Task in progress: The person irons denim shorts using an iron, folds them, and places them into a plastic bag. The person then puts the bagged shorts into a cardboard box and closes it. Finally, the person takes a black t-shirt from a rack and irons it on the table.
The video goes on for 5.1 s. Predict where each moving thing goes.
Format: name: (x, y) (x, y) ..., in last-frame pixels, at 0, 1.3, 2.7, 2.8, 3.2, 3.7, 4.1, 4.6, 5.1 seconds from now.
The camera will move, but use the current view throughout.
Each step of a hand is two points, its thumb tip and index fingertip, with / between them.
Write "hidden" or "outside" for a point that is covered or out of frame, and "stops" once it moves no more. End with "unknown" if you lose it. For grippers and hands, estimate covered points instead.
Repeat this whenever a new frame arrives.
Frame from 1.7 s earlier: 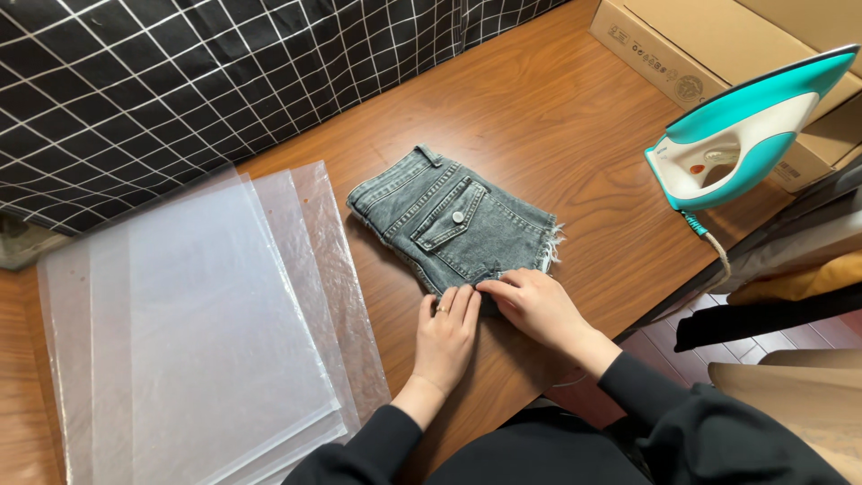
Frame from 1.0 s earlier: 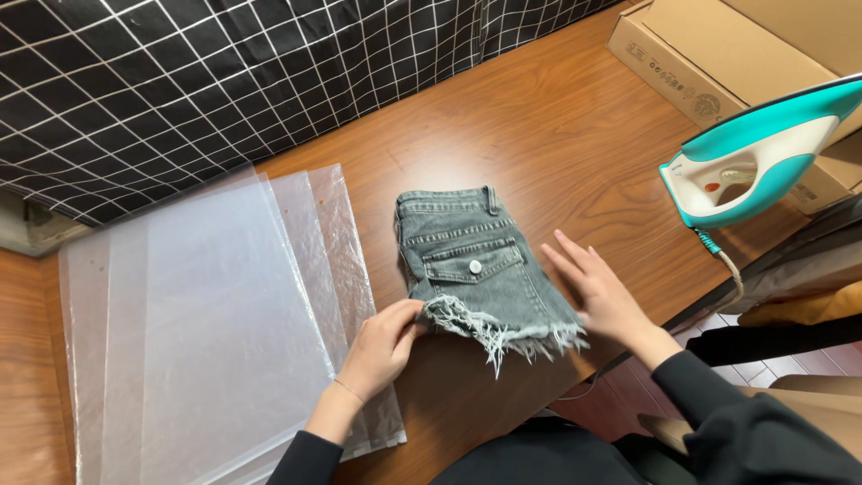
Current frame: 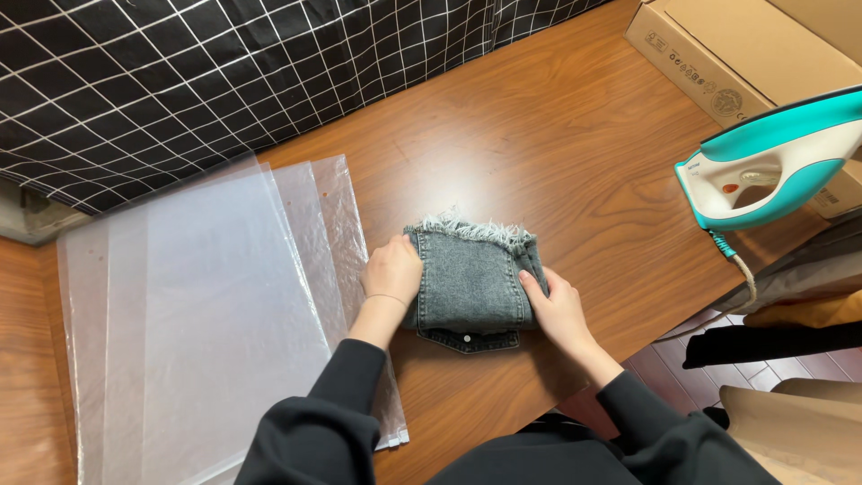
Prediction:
frayed denim shorts: (471, 280) (480, 257) (552, 204) (570, 199) (580, 200) stops
clear plastic zip bag: (263, 321) (263, 321) (337, 303) (344, 298) (341, 307) (321, 342) (322, 339) (329, 350) (333, 388)
left hand: (403, 240)/(399, 259) (435, 259)/(411, 217) (430, 270)/(409, 237) (429, 314)/(416, 257) (437, 321)/(398, 274) (421, 298)/(363, 279) (504, 332)/(513, 307) (491, 317)/(490, 315) (362, 289)/(365, 285)
right hand: (516, 273)/(516, 284) (491, 266)/(489, 237) (522, 259)/(521, 216) (541, 250)/(541, 208) (495, 297)/(494, 292) (485, 339)/(510, 333) (503, 327)/(510, 332) (507, 327)/(509, 333) (521, 313)/(520, 319)

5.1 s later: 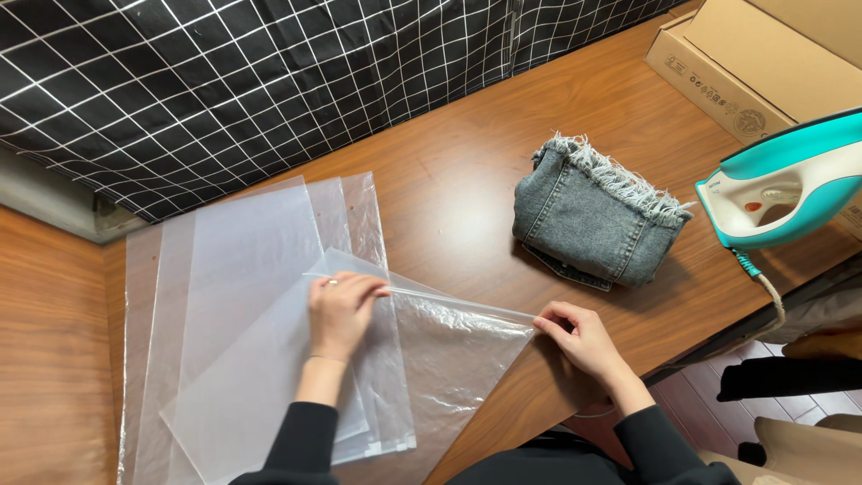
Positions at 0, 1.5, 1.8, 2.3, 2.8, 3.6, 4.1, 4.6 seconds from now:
frayed denim shorts: (595, 216) (595, 216) (595, 216) (588, 215) (578, 233) (543, 266) (536, 270) (504, 314)
clear plastic zip bag: (347, 384) (382, 271) (380, 274) (363, 275) (354, 275) (352, 273) (355, 288) (338, 302)
left hand: (380, 293)/(383, 289) (447, 290)/(439, 275) (517, 301)/(500, 285) (483, 315)/(486, 297) (468, 323)/(476, 304) (456, 290)/(431, 264) (459, 284)/(462, 272) (456, 244)/(451, 244)
right hand: (533, 324)/(533, 330) (536, 347)/(538, 346) (525, 360)/(531, 360) (590, 205)/(628, 177) (576, 240)/(593, 225) (551, 271)/(556, 266) (536, 275)/(541, 275) (511, 337)/(515, 315)

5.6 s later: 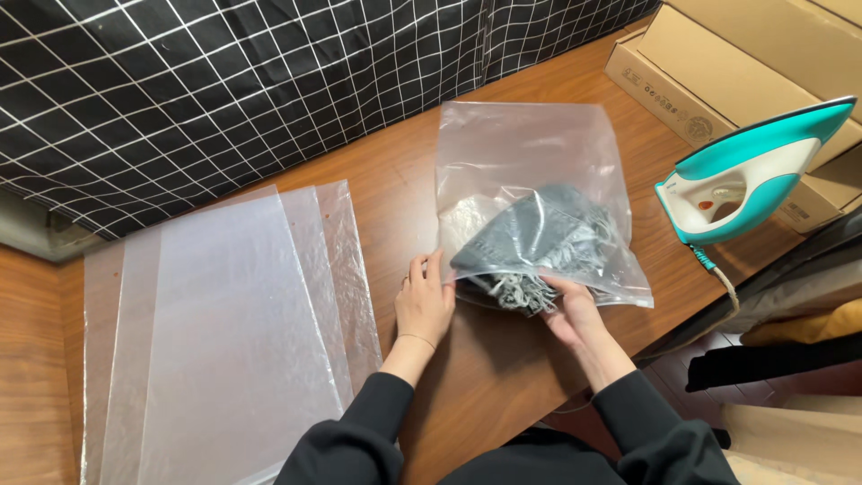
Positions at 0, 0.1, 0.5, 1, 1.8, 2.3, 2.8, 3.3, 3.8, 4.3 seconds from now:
frayed denim shorts: (536, 249) (539, 246) (541, 204) (522, 150) (513, 147) (508, 145) (505, 154) stops
clear plastic zip bag: (533, 202) (536, 202) (531, 207) (523, 199) (525, 224) (497, 218) (483, 226) (486, 225) (501, 223) (501, 231)
left hand: (445, 285)/(435, 254) (435, 286)/(440, 262) (467, 311)/(475, 292) (464, 322)/(473, 300) (449, 333)/(454, 327) (427, 314)/(424, 318) (580, 343)/(580, 359) (542, 337)/(541, 355) (434, 324)/(433, 347) (391, 339)/(393, 353)
right hand: (535, 276)/(538, 271) (540, 273)/(542, 270) (547, 212)/(547, 231) (518, 163)/(517, 175) (596, 327)/(581, 317) (597, 321)/(593, 336) (569, 340)/(570, 365) (578, 341)/(588, 365) (615, 328)/(625, 353) (614, 338)/(631, 360)

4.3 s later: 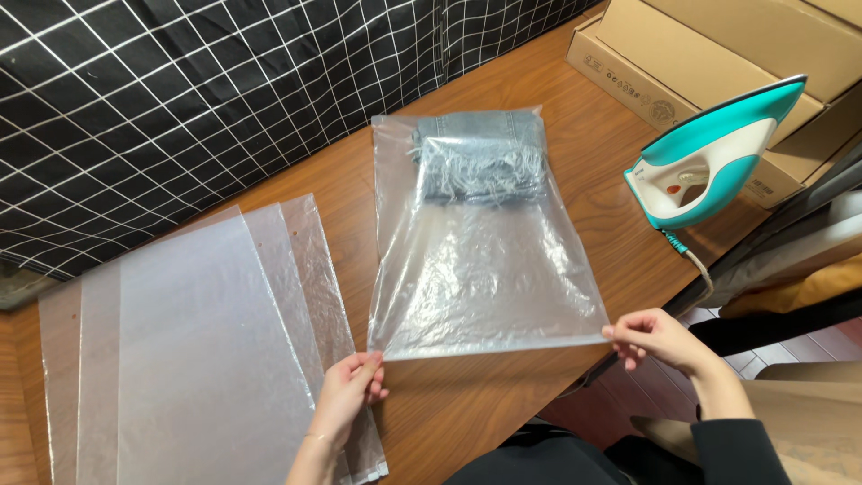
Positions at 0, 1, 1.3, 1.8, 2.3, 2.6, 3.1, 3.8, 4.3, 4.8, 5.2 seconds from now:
frayed denim shorts: (481, 159) (474, 173) (480, 222) (491, 284) stops
clear plastic zip bag: (478, 236) (476, 248) (475, 252) (480, 275) (480, 284) (486, 285) (488, 284) (487, 287) (488, 286) (481, 293) (481, 295)
left hand: (376, 357)/(379, 372) (376, 299)/(396, 277) (377, 331)/(368, 344) (381, 297)/(378, 354) (372, 311)/(378, 308) (382, 295)/(362, 295) (479, 250)/(460, 219) (476, 253)/(461, 222) (478, 254)/(464, 223) (367, 242)/(328, 225) (394, 279)/(378, 288)
right hand: (600, 335)/(618, 355) (551, 273)/(534, 255) (577, 279)/(567, 289) (573, 266)/(594, 305) (587, 268)/(612, 300) (592, 273)/(616, 249) (495, 232)/(496, 206) (494, 237)/(495, 215) (493, 240)/(495, 220) (498, 243)/(506, 218) (558, 239)/(580, 212)

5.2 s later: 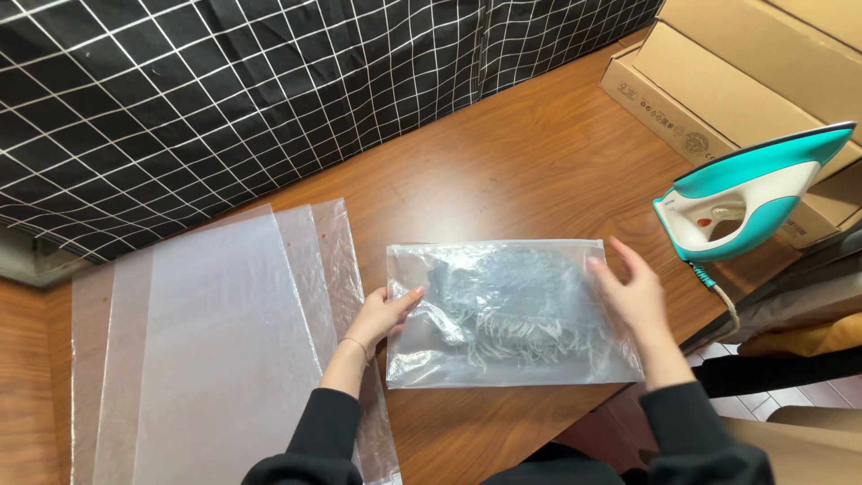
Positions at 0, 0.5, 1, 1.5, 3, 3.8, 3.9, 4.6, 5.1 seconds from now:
frayed denim shorts: (512, 304) (472, 303) (271, 366) (252, 382) stops
clear plastic zip bag: (504, 314) (468, 313) (266, 380) (240, 398) stops
left hand: (419, 292)/(401, 298) (381, 292)/(376, 304) (160, 403)/(153, 408) outside outside outside outside outside outside
right hand: (587, 265)/(611, 240) (553, 296)/(549, 292) (353, 317)/(359, 314) (364, 318)/(368, 307) outside outside outside outside outside

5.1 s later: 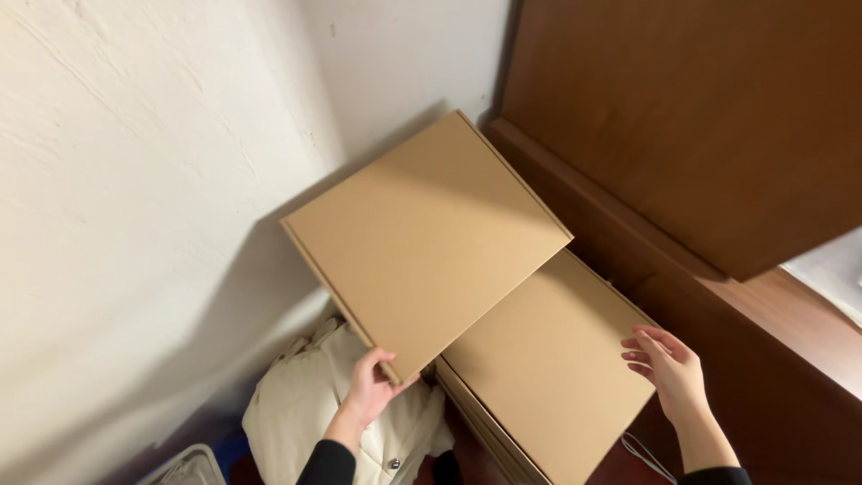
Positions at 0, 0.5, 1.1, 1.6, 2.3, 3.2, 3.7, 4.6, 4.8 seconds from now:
plain cardboard box: (426, 245) (571, 318) outside outside outside outside outside outside outside
left hand: (389, 358)/(385, 357) (444, 444)/(436, 432) outside outside outside outside outside outside outside
right hand: (637, 337)/(629, 333) outside/(804, 479) outside outside outside outside outside outside outside

